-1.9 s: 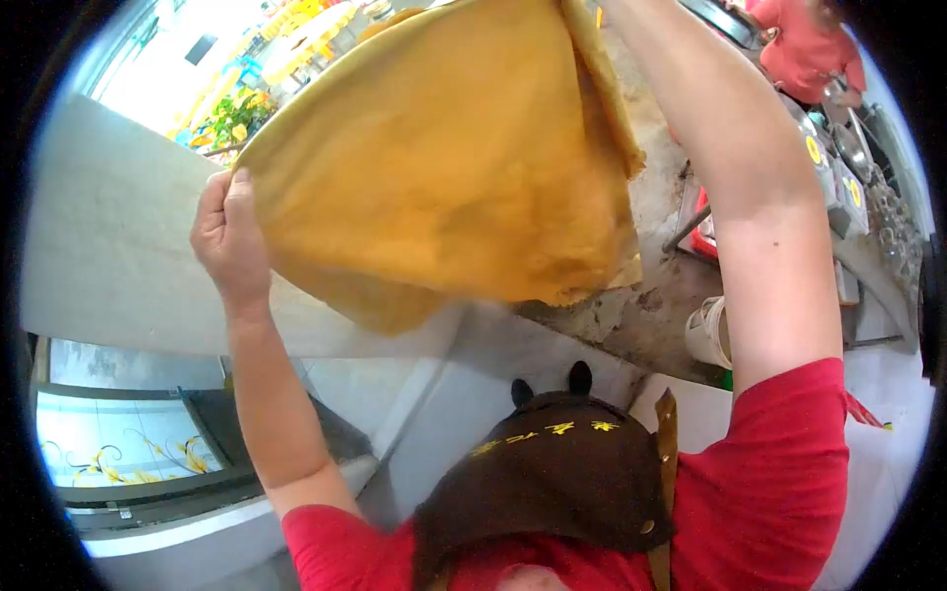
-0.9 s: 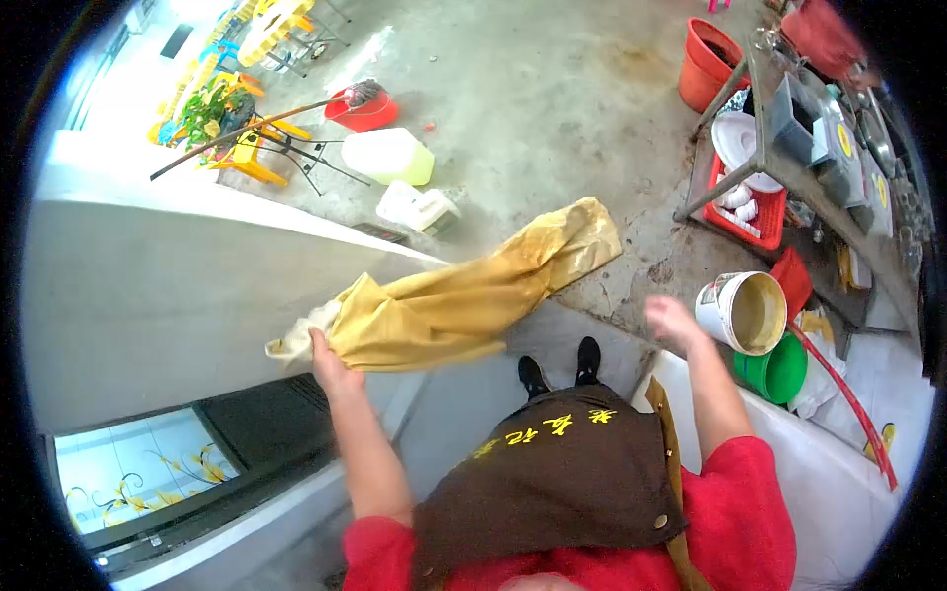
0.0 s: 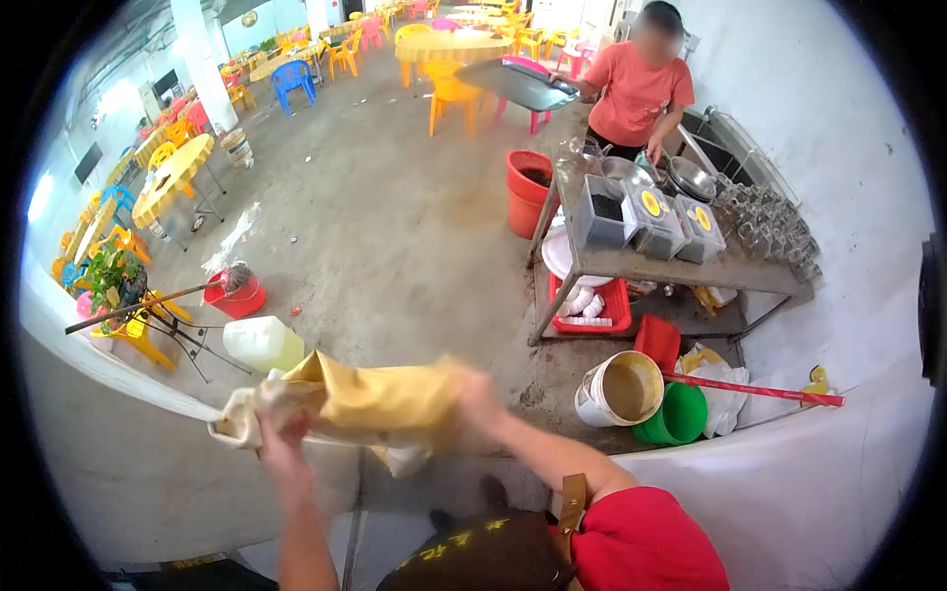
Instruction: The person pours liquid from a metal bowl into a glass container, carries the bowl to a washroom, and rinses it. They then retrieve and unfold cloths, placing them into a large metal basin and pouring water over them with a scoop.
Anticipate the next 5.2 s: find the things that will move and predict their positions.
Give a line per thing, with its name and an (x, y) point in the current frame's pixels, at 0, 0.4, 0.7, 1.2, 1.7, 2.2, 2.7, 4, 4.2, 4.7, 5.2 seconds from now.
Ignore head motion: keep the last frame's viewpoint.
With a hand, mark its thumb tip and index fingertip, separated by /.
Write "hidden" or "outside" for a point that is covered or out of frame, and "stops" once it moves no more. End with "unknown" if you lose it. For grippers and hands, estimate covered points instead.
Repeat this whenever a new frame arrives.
yellow tablecloth with white backing: (363, 402) (403, 334) (410, 277) (475, 311) (577, 437) (571, 464) (469, 430) (551, 494) (552, 505) (598, 571) hidden
left hand: (261, 411)/(277, 401) (216, 291)/(210, 272) (212, 186)/(223, 172) (287, 344)/(285, 293) (503, 516)/(520, 509) (522, 538)/(536, 532) (552, 470)/(561, 446) (502, 506)/(506, 503) (489, 513)/(490, 493) (542, 525)/(562, 502) outside
right hand: (454, 387)/(442, 380) (616, 239)/(604, 224) (743, 95)/(733, 71) (896, 150)/(878, 126) (806, 322)/(797, 307) (782, 388)/(779, 375) (578, 473)/(584, 458) (710, 568)/(725, 560) (694, 560)/(704, 557) unknown

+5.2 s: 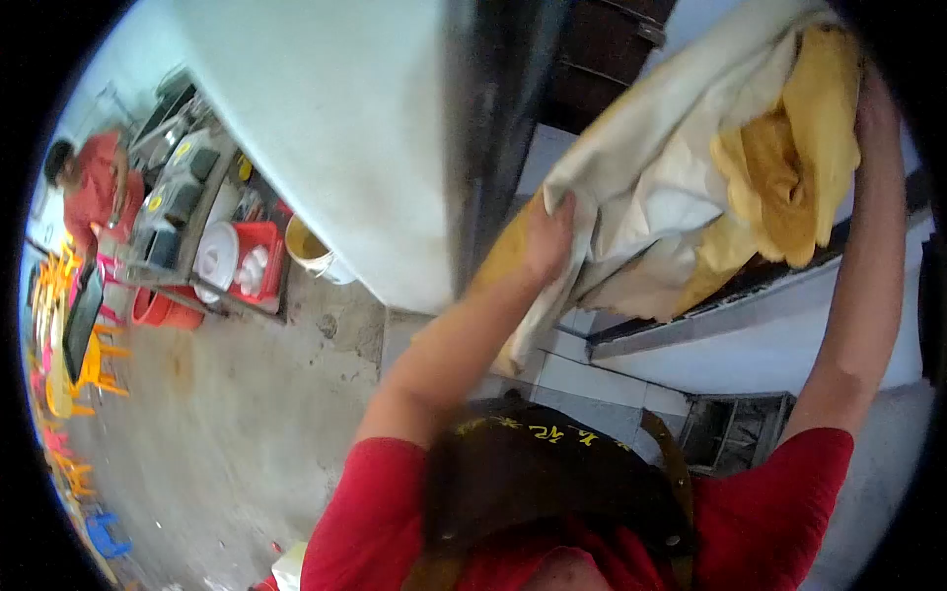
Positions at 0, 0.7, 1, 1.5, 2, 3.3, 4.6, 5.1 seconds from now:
yellow tablecloth with white backing: (688, 177) (710, 129) (713, 120) (776, 151) (853, 242) (744, 328) (747, 336) (747, 336)
red plastic water scoop: hidden hidden hidden hidden hidden (766, 214) (763, 238) (777, 259)

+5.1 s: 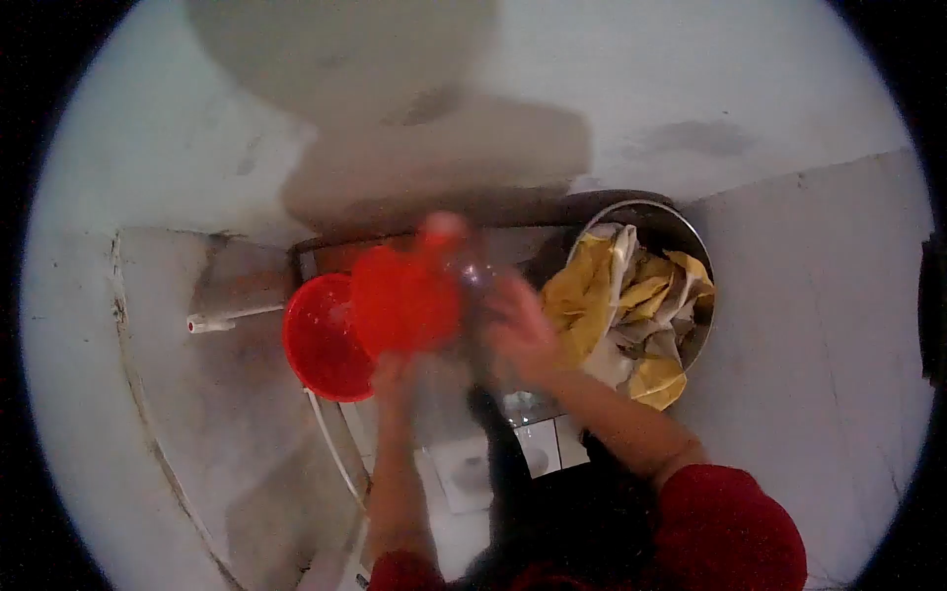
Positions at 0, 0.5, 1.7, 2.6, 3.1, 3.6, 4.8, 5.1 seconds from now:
yellow tablecloth with white backing: (626, 310) (596, 299) (668, 298) (639, 289) (624, 312) (644, 306) (726, 284) (607, 302)
red plastic water scoop: (405, 298) (652, 328) (739, 357) (630, 335) (699, 338) (737, 346) (740, 365) (737, 348)
left hand: (425, 357)/(411, 346) (630, 383)/(626, 372) (640, 240)/(656, 228) (588, 318)/(568, 299) (597, 314)/(585, 306) (641, 344)/(628, 311) (758, 245)/(758, 229) (561, 348)/(565, 331)
right hand: (496, 323)/(511, 274) (719, 367)/(706, 376) (753, 431)/(751, 414) (659, 380)/(659, 353) (717, 402)/(722, 387) (748, 413)/(752, 400) (749, 433)/(755, 417) (746, 424)/(752, 406)

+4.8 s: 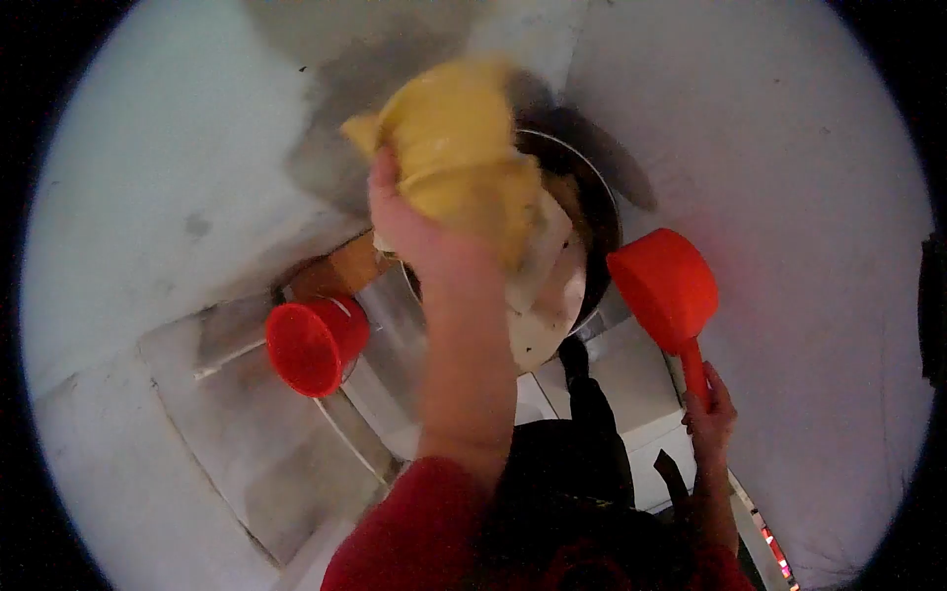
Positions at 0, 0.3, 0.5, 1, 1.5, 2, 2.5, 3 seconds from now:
yellow tablecloth with white backing: (481, 207) (485, 251) (486, 256) (513, 245) (499, 248) (517, 240) (510, 251) (510, 251)
red plastic water scoop: (666, 291) (649, 268) (625, 270) (628, 270) (644, 313) (667, 304) (570, 210) (550, 204)
left hand: (386, 160)/(417, 124) (413, 321)/(422, 302) (440, 338)/(423, 337) (490, 264)/(499, 272) (537, 212)/(510, 205) (581, 236)/(578, 208) (434, 258)/(400, 240) (423, 262)/(401, 239)
right hand: (692, 395)/(708, 365) (681, 382)/(696, 351) (671, 369)/(682, 341) (664, 367)/(678, 338) (664, 407)/(681, 381) (667, 412)/(686, 385) (592, 296)/(602, 258) (559, 240)/(568, 214)

